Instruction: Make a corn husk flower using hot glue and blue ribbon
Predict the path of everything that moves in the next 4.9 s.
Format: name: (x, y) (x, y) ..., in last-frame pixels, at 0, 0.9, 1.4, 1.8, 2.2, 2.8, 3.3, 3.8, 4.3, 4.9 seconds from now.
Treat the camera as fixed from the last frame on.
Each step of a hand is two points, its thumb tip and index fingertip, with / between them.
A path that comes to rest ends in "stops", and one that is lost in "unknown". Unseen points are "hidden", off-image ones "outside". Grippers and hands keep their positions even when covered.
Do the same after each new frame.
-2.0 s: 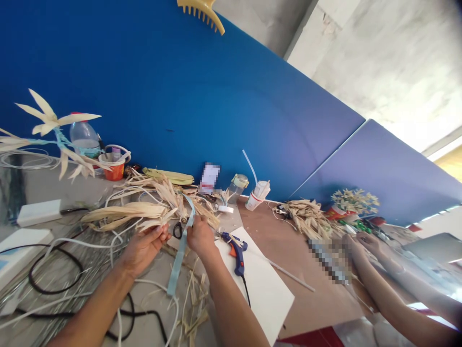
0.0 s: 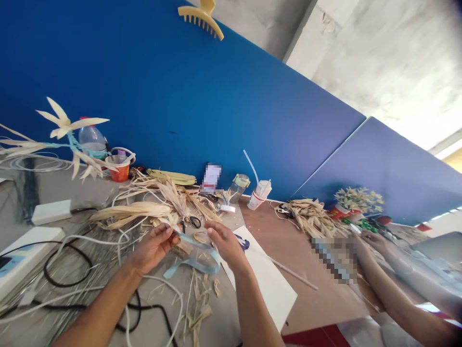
light blue ribbon: (213, 254) (190, 257) (215, 245) (216, 248) (216, 250) (215, 250) (195, 242) (208, 254) (201, 250) (204, 247)
small corn husk flower: (173, 227) (183, 228) (182, 225) (184, 224) (184, 225) (185, 226) (177, 222) (175, 223) (171, 221) (172, 219)
blue hot glue gun: (243, 244) (243, 244) (243, 244) (243, 244) (243, 244) (243, 244) (243, 244) (238, 248) (253, 241) (247, 227)
left hand: (173, 230)/(171, 231) (180, 231)/(178, 230) (179, 229)/(176, 228) (180, 230)/(177, 228) (182, 232)/(179, 228) (181, 231)/(179, 228) (174, 228)/(171, 224) stops
right hand: (205, 234)/(200, 229) (181, 234)/(178, 239) (188, 227)/(183, 230) (192, 225)/(186, 229) (188, 226)/(184, 231) (189, 227)/(185, 232) (203, 223)/(201, 217) (240, 252)/(248, 258) (249, 249)/(251, 254) (251, 230)/(237, 222)

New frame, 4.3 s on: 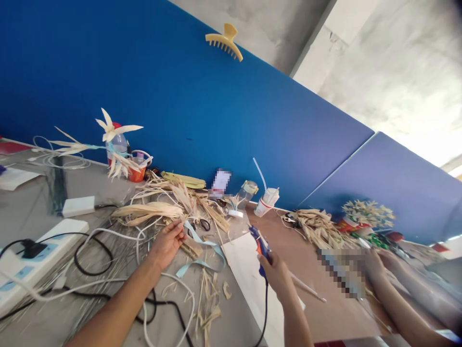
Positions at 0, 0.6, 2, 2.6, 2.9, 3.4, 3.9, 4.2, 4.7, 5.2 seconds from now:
light blue ribbon: (217, 249) (217, 248) (186, 268) (185, 268) (185, 268) (185, 269) (185, 269) (184, 269) (184, 270) (222, 249)
blue hot glue gun: (262, 246) (260, 230) (208, 244) (207, 244) (207, 244) (207, 244) (208, 244) (208, 244) (208, 245) (240, 231)
right hand: (257, 254)/(259, 259) (263, 233)/(249, 225) (200, 253)/(207, 253) (198, 254)/(208, 255) (199, 254)/(208, 255) (199, 254)/(208, 255) (199, 255)/(208, 257) (200, 254)/(209, 256) (200, 255)/(209, 257) (244, 221)/(230, 232)

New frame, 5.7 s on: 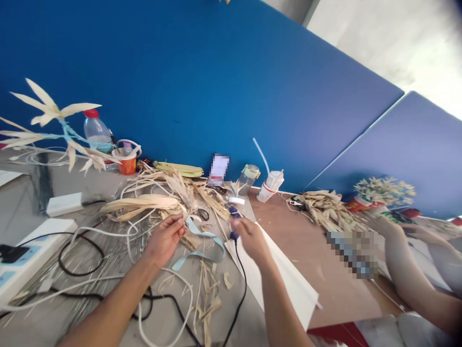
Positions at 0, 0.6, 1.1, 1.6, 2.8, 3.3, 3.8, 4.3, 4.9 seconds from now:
light blue ribbon: (218, 242) (185, 256) (186, 255) (192, 253) (194, 252) (194, 252) (216, 253) (191, 252) (201, 252)
small corn husk flower: (187, 217) (189, 223) (193, 221) (197, 220) (201, 223) (198, 227) (195, 224) (193, 222) (189, 217)
left hand: (185, 220)/(182, 217) (186, 222)/(181, 211) (187, 226)/(187, 211) (185, 220)/(188, 217) (188, 222)/(193, 221) (195, 229)/(197, 223) (196, 227)/(195, 227) (192, 225)/(192, 223) (186, 221)/(181, 220)
right hand: (234, 220)/(229, 224) (188, 224)/(191, 226) (192, 223)/(195, 229) (197, 224)/(201, 227) (197, 223)/(199, 226) (194, 229)/(194, 230) (214, 219)/(211, 213) (195, 226)/(190, 228) (209, 219)/(206, 212)

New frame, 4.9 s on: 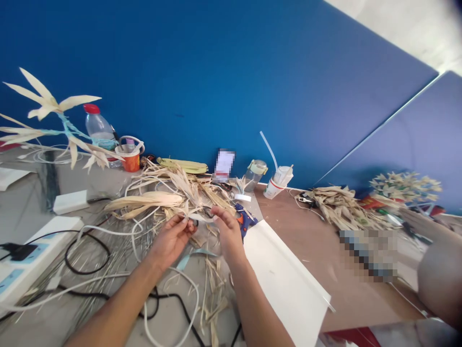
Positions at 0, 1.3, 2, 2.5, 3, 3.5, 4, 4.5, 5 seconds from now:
light blue ribbon: (206, 252) (193, 252) (196, 252) (196, 254) (197, 253) (195, 252) (199, 253) (199, 253) (193, 249)
small corn husk flower: (193, 216) (192, 213) (201, 217) (199, 221) (201, 221) (198, 225) (200, 223) (196, 222) (193, 220)
left hand: (191, 220)/(186, 219) (195, 222)/(193, 219) (196, 222)/(196, 217) (199, 227)/(197, 224) (196, 223)/(195, 221) (196, 223)/(192, 226) (198, 225)/(196, 226) (199, 228)/(197, 226) (197, 223)/(194, 222)
right hand: (214, 217)/(211, 210) (197, 223)/(192, 224) (205, 219)/(201, 221) (201, 224)/(198, 228) (202, 224)/(201, 228) (198, 229)/(195, 230) (200, 227)/(200, 228) (203, 226)/(197, 227) (196, 229)/(192, 229)

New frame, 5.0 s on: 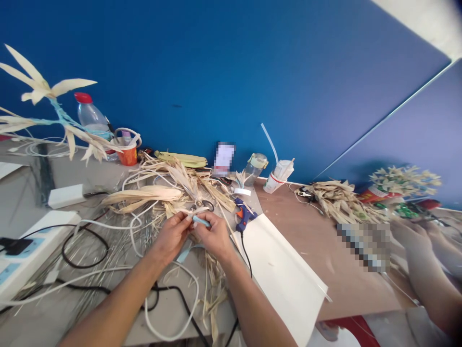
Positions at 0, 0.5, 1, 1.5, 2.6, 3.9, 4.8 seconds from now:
light blue ribbon: (192, 243) (193, 246) (195, 247) (198, 247) (203, 248) (209, 249) (214, 249)
small corn husk flower: (192, 214) (190, 221) (198, 221) (198, 222) (204, 219) (198, 219) (204, 219)
right hand: (196, 223)/(191, 223) (196, 223)/(189, 222) (195, 224)/(197, 225) (202, 222)/(197, 225) (203, 221)/(204, 221) (204, 219)/(207, 224) (217, 208)/(215, 207)

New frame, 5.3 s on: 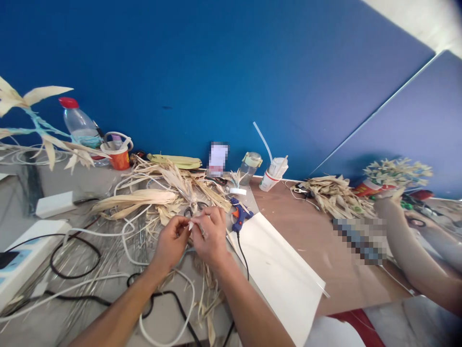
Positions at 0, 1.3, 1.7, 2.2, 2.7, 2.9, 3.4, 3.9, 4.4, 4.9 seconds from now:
light blue ribbon: (191, 250) (183, 252) (183, 251) (200, 249) (202, 250) (202, 250) (200, 249) (202, 250) (195, 250) (196, 249)
small corn husk flower: (192, 224) (189, 221) (188, 221) (185, 216) (187, 216) (187, 216) (185, 217) (188, 218) stops
left hand: (192, 226)/(191, 224) (187, 222)/(185, 223) (189, 221)/(184, 221) (184, 216)/(180, 216) (187, 218)/(181, 226) (186, 218)/(181, 222) (185, 219)/(179, 220) (189, 219)/(184, 221) (189, 220)/(185, 220) (192, 222)/(188, 218)
right hand: (198, 221)/(191, 222) (193, 226)/(187, 228) (192, 229)/(186, 226) (201, 212)/(193, 214) (197, 220)/(196, 223) (199, 220)/(198, 222) (197, 223)/(195, 226) stops

